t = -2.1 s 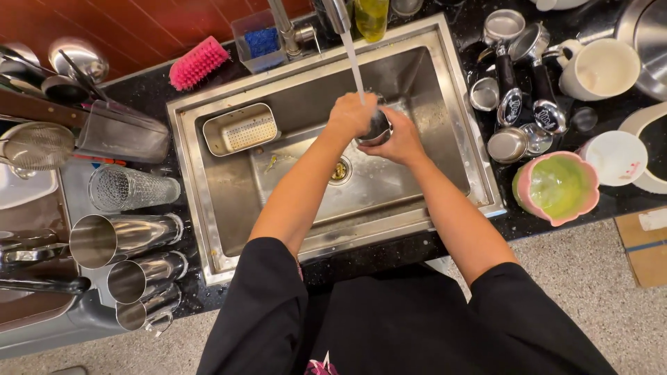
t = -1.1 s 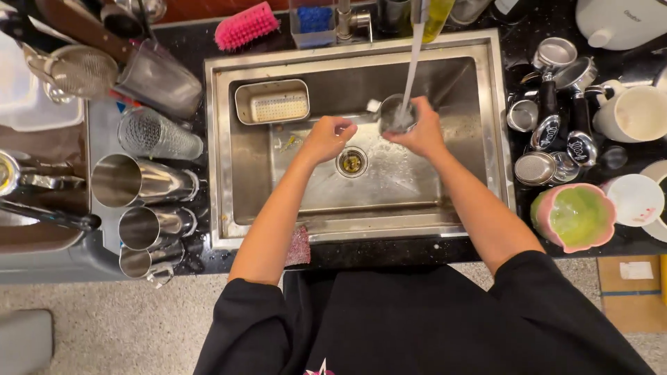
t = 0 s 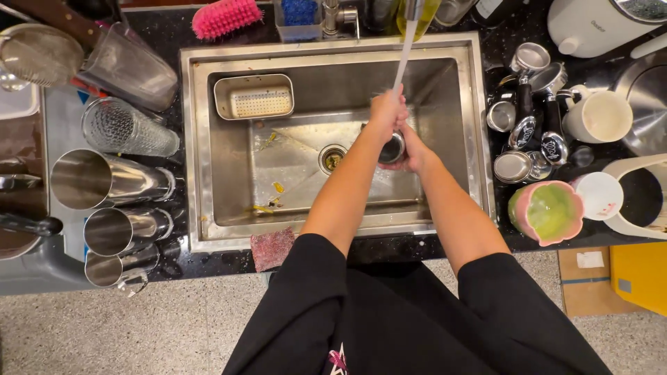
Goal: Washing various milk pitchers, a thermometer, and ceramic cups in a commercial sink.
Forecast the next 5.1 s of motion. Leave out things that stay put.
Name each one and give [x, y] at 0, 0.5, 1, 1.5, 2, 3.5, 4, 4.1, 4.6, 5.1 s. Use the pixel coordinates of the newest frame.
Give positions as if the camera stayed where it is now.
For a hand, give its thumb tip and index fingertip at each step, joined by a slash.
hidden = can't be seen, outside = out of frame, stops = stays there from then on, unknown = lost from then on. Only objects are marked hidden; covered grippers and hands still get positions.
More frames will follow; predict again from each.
small steel milk pitcher: [390, 145] [385, 122] [386, 128] [392, 134] [381, 122] [362, 145] [387, 137] [397, 134] [411, 130] [409, 132]
left hand: [400, 85]/[402, 99] [367, 116]/[353, 79] [359, 104]/[361, 116] [373, 131]/[366, 138] [372, 131]/[370, 142] [369, 120]/[363, 124] [369, 104]/[365, 117] [372, 110]/[366, 112] [369, 23]/[369, 28] [354, 3]/[366, 5]
right hand: [399, 116]/[379, 136] [401, 97]/[383, 105] [378, 147]/[392, 112] [383, 155]/[393, 116] [403, 135]/[406, 134] [377, 152]/[384, 145] [405, 124]/[405, 131] [412, 119]/[398, 123] [428, 110]/[403, 113] [425, 112]/[402, 115]

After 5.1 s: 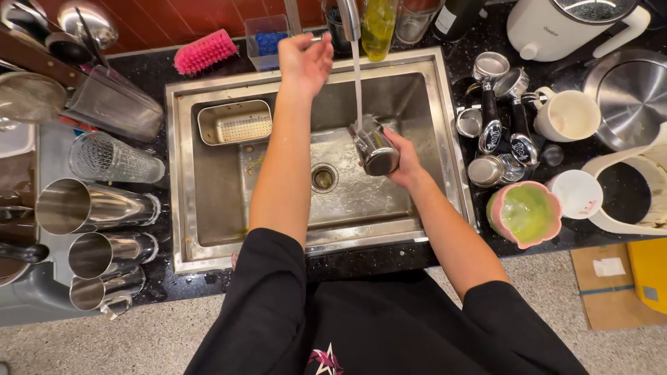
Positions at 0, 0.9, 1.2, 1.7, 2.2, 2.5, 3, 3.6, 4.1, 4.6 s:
small steel milk pitcher: [375, 147] [332, 158] [317, 191] [268, 291] [244, 309] [171, 335] outside outside outside hidden
left hand: [310, 34]/[322, 35] [342, 163]/[288, 139] [333, 213]/[294, 175] [265, 304]/[259, 277] [236, 324]/[234, 292] outside/[126, 332] outside outside outside [225, 343]/[222, 330]
right hand: [387, 127]/[368, 132] [355, 153]/[357, 128] [335, 178]/[320, 179] [282, 284]/[293, 253] [256, 306]/[256, 275] [191, 318]/[201, 281] outside [29, 328]/[34, 317] [111, 344]/[110, 333] [296, 313]/[292, 304]

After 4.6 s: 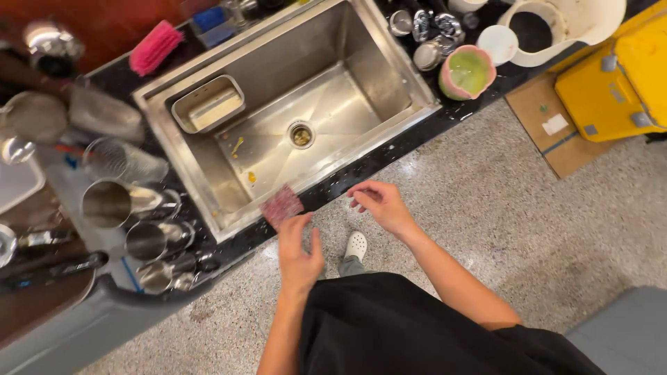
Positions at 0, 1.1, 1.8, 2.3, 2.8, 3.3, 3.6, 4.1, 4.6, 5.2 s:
green cup with pink scalloped rim: [467, 72] [488, 76] [404, 66] [349, 73] [346, 75] [349, 64] [346, 61] [346, 79] stops
chrome faucet lever: hidden outside outside [276, 4] [281, 23] stops
left hand: [314, 228]/[308, 215] [471, 118]/[468, 115] [346, 68]/[338, 62] [287, 17]/[290, 14] [324, 55]/[313, 48] [342, 73]/[342, 64] [345, 73]/[345, 70] [336, 70]/[336, 57] [320, 48]/[333, 58] [324, 53]/[334, 61]
right hand: [357, 195]/[350, 193] [477, 101]/[481, 94] [414, 85]/[420, 86] [365, 64]/[358, 67] [357, 62]/[353, 65] [360, 83]/[359, 79] [358, 57]/[363, 18] [357, 79]/[343, 76] [353, 53]/[339, 61] [354, 64]/[340, 68]

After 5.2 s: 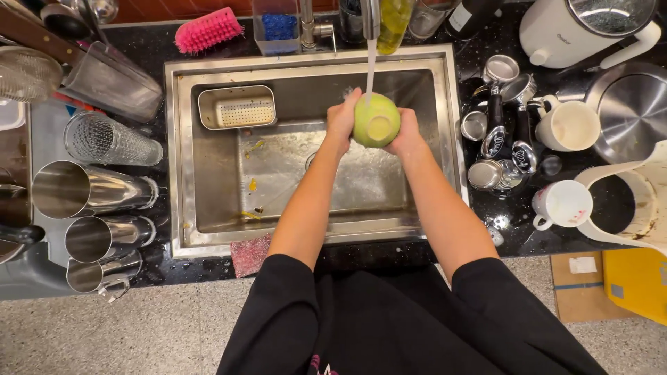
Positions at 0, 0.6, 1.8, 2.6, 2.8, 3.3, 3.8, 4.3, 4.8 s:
green cup with pink scalloped rim: [375, 120] [372, 112] [290, 182] outside outside outside stops
cream ceramic mug: [569, 125] [569, 125] [569, 125] [569, 125] [569, 125] [569, 125] [569, 125] [569, 125] [570, 104]
white cup with pink floral print: [563, 203] [563, 203] [563, 203] [563, 203] [563, 203] [563, 203] [563, 203] [553, 177] [553, 183]
left hand: [358, 89]/[368, 100] [352, 105]/[351, 98] [281, 186]/[269, 158] outside outside outside [261, 264]/[262, 257] [526, 143]/[534, 139] [493, 110]/[505, 105]
right hand: [390, 109]/[374, 107] [383, 108]/[372, 93] [306, 184]/[280, 179] outside outside outside [365, 234]/[370, 223] [510, 181]/[519, 186] [502, 196]/[518, 199]

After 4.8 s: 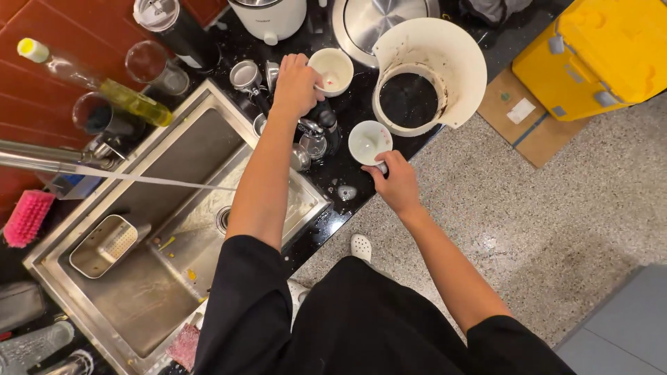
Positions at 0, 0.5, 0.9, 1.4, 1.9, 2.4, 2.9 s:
cream ceramic mug: [329, 72] [254, 155] [177, 201] [219, 195] [197, 233] [193, 261] [182, 276]
white cup with pink floral print: [370, 143] [278, 192] [159, 261] [173, 266] [197, 219] [168, 243] [191, 230]
left hand: [316, 99]/[319, 89] [272, 182]/[257, 178] [200, 218]/[189, 215] [219, 199]/[224, 192] [202, 238]/[210, 233] [202, 266]/[198, 262] [205, 279]/[195, 282]
right hand: [365, 168]/[379, 161] [328, 194]/[331, 189] [230, 237]/[236, 231] [236, 240]/[246, 231] [235, 185]/[241, 196] [201, 206]/[213, 212] [242, 218]/[241, 210]

